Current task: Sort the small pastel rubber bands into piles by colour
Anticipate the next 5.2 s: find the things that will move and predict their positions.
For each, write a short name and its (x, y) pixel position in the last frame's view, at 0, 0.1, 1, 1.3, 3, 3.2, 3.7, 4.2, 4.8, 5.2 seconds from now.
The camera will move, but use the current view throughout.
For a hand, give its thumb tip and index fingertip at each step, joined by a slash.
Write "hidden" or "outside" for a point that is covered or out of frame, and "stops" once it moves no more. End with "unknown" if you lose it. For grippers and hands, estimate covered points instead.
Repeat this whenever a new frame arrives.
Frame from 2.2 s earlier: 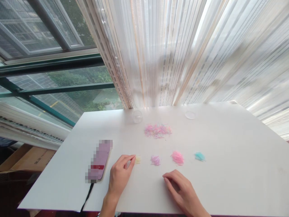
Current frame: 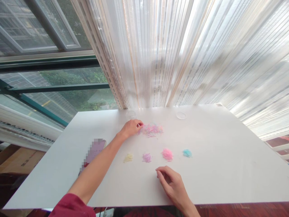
small bunch of mixed pastel rubber bands: hidden hidden hidden hidden (144, 124) (144, 123) (145, 148) (151, 176) (149, 175) (150, 177)
right hand: (158, 173)/(156, 175) (158, 173)/(156, 175) (158, 172)/(155, 175) (158, 172)/(155, 174) (157, 172)/(154, 174) (157, 172)/(154, 175) (157, 173)/(154, 174) (156, 176)/(152, 173) (153, 177)/(149, 172) (155, 179)/(151, 177)

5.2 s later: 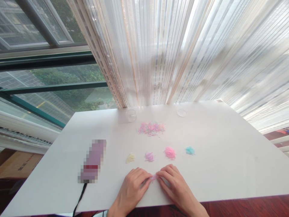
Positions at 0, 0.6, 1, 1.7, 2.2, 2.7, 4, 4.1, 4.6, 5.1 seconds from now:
small bunch of mixed pastel rubber bands: (154, 177) (155, 177) (154, 177) (158, 180) (157, 182) (160, 180) (159, 182) stops
left hand: (150, 178)/(153, 180) (151, 179)/(153, 181) (152, 177)/(154, 174) (155, 182)/(157, 182) (154, 179)/(156, 178) (158, 180)/(159, 179) (156, 181)/(159, 183) stops
right hand: (159, 178)/(155, 177) (163, 179)/(160, 181) (165, 178)/(162, 180) (165, 176)/(162, 178) (167, 176)/(163, 178) (165, 179)/(161, 182) (163, 182)/(161, 182) stops

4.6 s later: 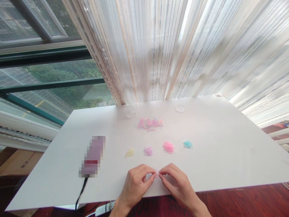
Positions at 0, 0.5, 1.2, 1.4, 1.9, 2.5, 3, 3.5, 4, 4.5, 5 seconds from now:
pink rubber band: hidden hidden hidden hidden hidden hidden hidden hidden hidden (159, 173) (172, 144)
left hand: (155, 174)/(157, 175) (154, 174)/(156, 176) (154, 175)/(156, 176) (155, 175)/(156, 176) (155, 175)/(157, 176) (156, 177)/(158, 177) (156, 176)/(157, 177) (154, 175)/(155, 178) (153, 174)/(155, 178) (154, 174)/(155, 176) (149, 170)/(150, 171)
right hand: (162, 174)/(160, 177) (162, 174)/(160, 176) (162, 174)/(159, 176) (161, 175)/(159, 176) (162, 175)/(160, 177) (160, 178)/(158, 177) (160, 175)/(158, 178) (161, 175)/(159, 177) (162, 173)/(160, 177) (163, 172)/(161, 176) (172, 144)/(172, 147)

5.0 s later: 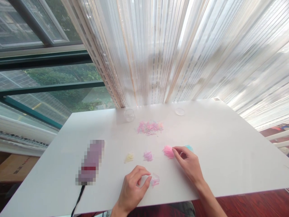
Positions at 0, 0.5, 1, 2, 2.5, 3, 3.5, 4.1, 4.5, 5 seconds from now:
left hand: (149, 177)/(151, 177) (149, 174)/(151, 175) (149, 175)/(152, 175) (152, 174)/(156, 175) (151, 174)/(154, 178) (151, 173)/(154, 176) (152, 175)/(155, 174) (155, 180)/(157, 178) (154, 178)/(157, 178) (154, 177)/(157, 178)
right hand: (173, 149)/(172, 151) (175, 149)/(173, 151) (164, 175)/(161, 175) (161, 177)/(160, 180) (160, 177)/(160, 180) (162, 175)/(161, 179) (162, 175)/(162, 180) (163, 177)/(161, 181) (164, 177)/(162, 180) (163, 177)/(160, 179)

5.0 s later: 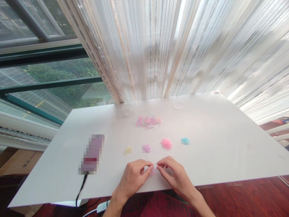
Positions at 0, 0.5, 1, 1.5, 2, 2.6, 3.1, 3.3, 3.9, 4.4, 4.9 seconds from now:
pink rubber band: (155, 165) (156, 166) (158, 165) (174, 143) (173, 144) (173, 145) hidden hidden hidden hidden hidden
left hand: (151, 167)/(154, 167) (151, 167)/(153, 170) (151, 166)/(153, 168) (147, 167)/(150, 169) (146, 167)/(148, 169) (145, 167)/(147, 169) (149, 172)/(151, 169) (148, 170)/(150, 171) (146, 167)/(149, 170) (148, 168)/(152, 169) (150, 171)/(153, 171)
right hand: (160, 167)/(157, 168) (160, 166)/(158, 169) (162, 163)/(160, 167) (175, 143)/(175, 145) (174, 143)/(173, 146) (176, 147)/(174, 146) (158, 169)/(155, 168) (156, 170)/(155, 171) (158, 167)/(157, 169) (153, 171)/(151, 169) (157, 169)/(154, 171)

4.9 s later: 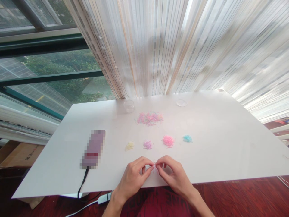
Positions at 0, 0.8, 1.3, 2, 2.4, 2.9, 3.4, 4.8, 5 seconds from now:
pink rubber band: hidden hidden hidden hidden hidden (158, 166) (155, 168) (174, 140) (172, 139)
right hand: (159, 165)/(156, 168) (156, 167)/(154, 167) (157, 166)/(155, 167) (158, 167)/(155, 169) (157, 167)/(156, 169) (161, 166)/(160, 168) (158, 168)/(156, 170) (175, 139)/(175, 142) (174, 138)/(173, 140)

